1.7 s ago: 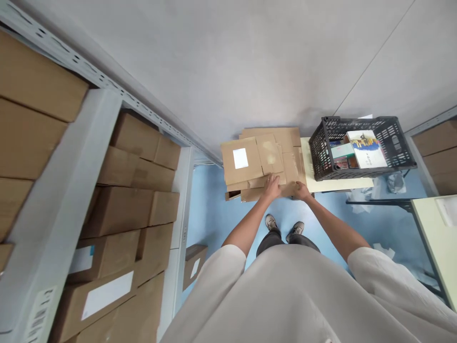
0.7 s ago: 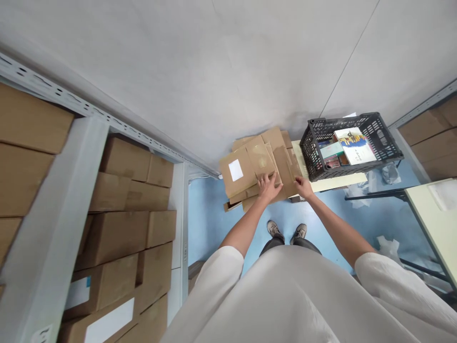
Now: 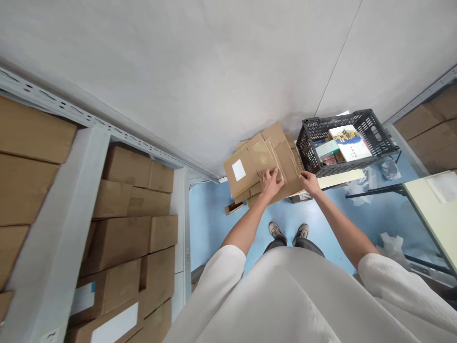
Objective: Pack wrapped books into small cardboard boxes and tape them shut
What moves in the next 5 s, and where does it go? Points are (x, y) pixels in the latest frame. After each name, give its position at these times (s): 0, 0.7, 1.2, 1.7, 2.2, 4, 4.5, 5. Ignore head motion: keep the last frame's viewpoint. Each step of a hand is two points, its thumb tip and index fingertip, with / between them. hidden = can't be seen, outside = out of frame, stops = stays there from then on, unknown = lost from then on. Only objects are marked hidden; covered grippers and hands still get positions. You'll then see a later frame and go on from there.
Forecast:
brown cardboard box with white label: (283, 160) (299, 158) (322, 154) (330, 165) (328, 167) (441, 205) (438, 205) (436, 205)
left hand: (281, 180)/(277, 168) (286, 177)/(282, 165) (297, 177)/(294, 166) (321, 167)/(319, 157) (321, 157)/(320, 150) (423, 180)/(422, 173) (429, 190)/(432, 189) (431, 196)/(435, 196)
right hand: (299, 176)/(296, 177) (325, 172)/(320, 171) (370, 165)/(364, 163) (386, 170)/(388, 170) (364, 188)/(374, 181) unknown

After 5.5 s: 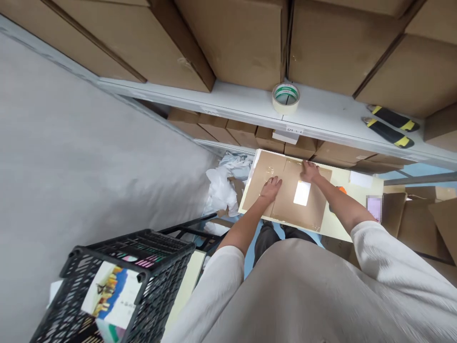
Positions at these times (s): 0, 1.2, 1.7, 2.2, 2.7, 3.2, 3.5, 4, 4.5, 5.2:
brown cardboard box with white label: (287, 191) (291, 202) (298, 202) (304, 201) (302, 201) (300, 207) (296, 205) (294, 204) (293, 207) (292, 199)
left hand: (274, 194)/(282, 181) (267, 174)/(267, 155) (272, 185)/(268, 169) (271, 185)/(270, 171) (270, 178)/(267, 165) (268, 186)/(273, 164) (259, 174)/(253, 154) (267, 187)/(260, 159) (261, 190)/(264, 177) (267, 194)/(266, 176)
right hand: (302, 174)/(303, 161) (315, 179)/(311, 177) (324, 194)/(318, 188) (354, 197)/(358, 187) (358, 198)/(365, 188) (353, 208)/(358, 193) (341, 210)/(336, 205) (351, 206)/(328, 205) (367, 196)/(345, 182) (324, 188)/(331, 175)

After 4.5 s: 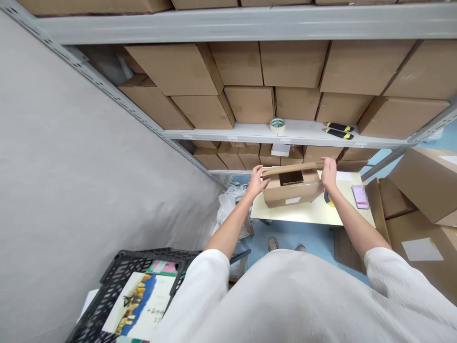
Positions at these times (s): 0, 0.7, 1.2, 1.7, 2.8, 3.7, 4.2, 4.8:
brown cardboard box with white label: (291, 184) (290, 184) (295, 181) (305, 188) (308, 187) stops
orange and blue tape dispenser: (328, 198) (328, 198) (328, 198) hidden hidden (336, 191) (336, 192) (350, 157)
left hand: (268, 179)/(268, 170) (272, 181)/(269, 172) (277, 167)/(277, 159) (287, 174)/(286, 167) (292, 179)/(292, 171) (298, 180)/(303, 178) stops
right hand: (328, 158)/(319, 160) (309, 170)/(313, 164) (317, 169)/(322, 162) (326, 174)/(330, 166) (327, 177)/(333, 169) (337, 199)/(336, 198) (332, 198)/(334, 196) (359, 165)/(354, 165)

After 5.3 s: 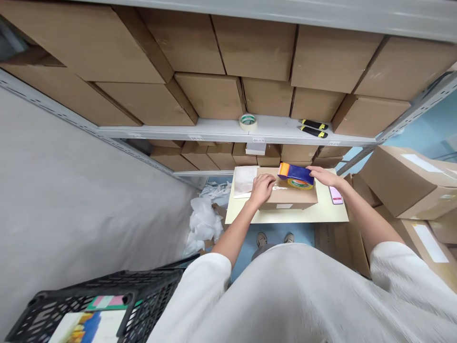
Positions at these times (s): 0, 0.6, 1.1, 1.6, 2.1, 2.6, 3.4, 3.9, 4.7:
orange and blue tape dispenser: (296, 175) (297, 176) (298, 176) (291, 178) stops
left hand: (273, 182)/(277, 181) (272, 179)/(277, 179) (280, 177)/(279, 181) (271, 180)/(269, 184) (261, 181)/(259, 186) (247, 182)/(246, 187) (255, 187)/(257, 192) (254, 187)/(256, 184) (273, 196)/(268, 172)
right hand: (305, 174)/(303, 177) (309, 186)/(306, 177) (310, 187)/(306, 178) (304, 189)/(301, 179) (299, 190)/(297, 180) (304, 188)/(303, 179) (299, 189)/(300, 179) stops

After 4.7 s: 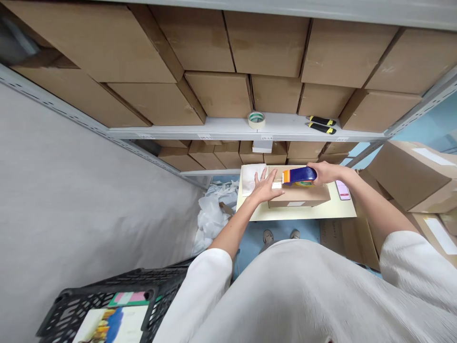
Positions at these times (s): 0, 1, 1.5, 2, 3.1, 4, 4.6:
orange and blue tape dispenser: (300, 176) (356, 178) (360, 178) (357, 179) (337, 180) (332, 189) (334, 191)
left hand: (284, 192)/(278, 169) (282, 190)/(278, 169) (281, 190)/(278, 169) (281, 190)/(277, 169) (281, 191)/(277, 169) (281, 192)/(278, 169) (289, 180)/(280, 165)
right hand: (313, 185)/(310, 176) (362, 187)/(359, 180) (364, 187)/(360, 180) (360, 186)/(356, 179) (332, 186)/(333, 180) (323, 199)/(325, 197) (317, 176)/(321, 168)

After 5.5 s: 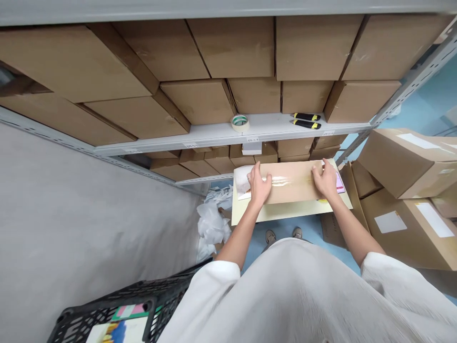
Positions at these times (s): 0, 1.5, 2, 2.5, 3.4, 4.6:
left hand: (267, 174)/(258, 160) (273, 179)/(265, 173) unknown
right hand: (314, 167)/(322, 159) (312, 175)/(315, 172) unknown

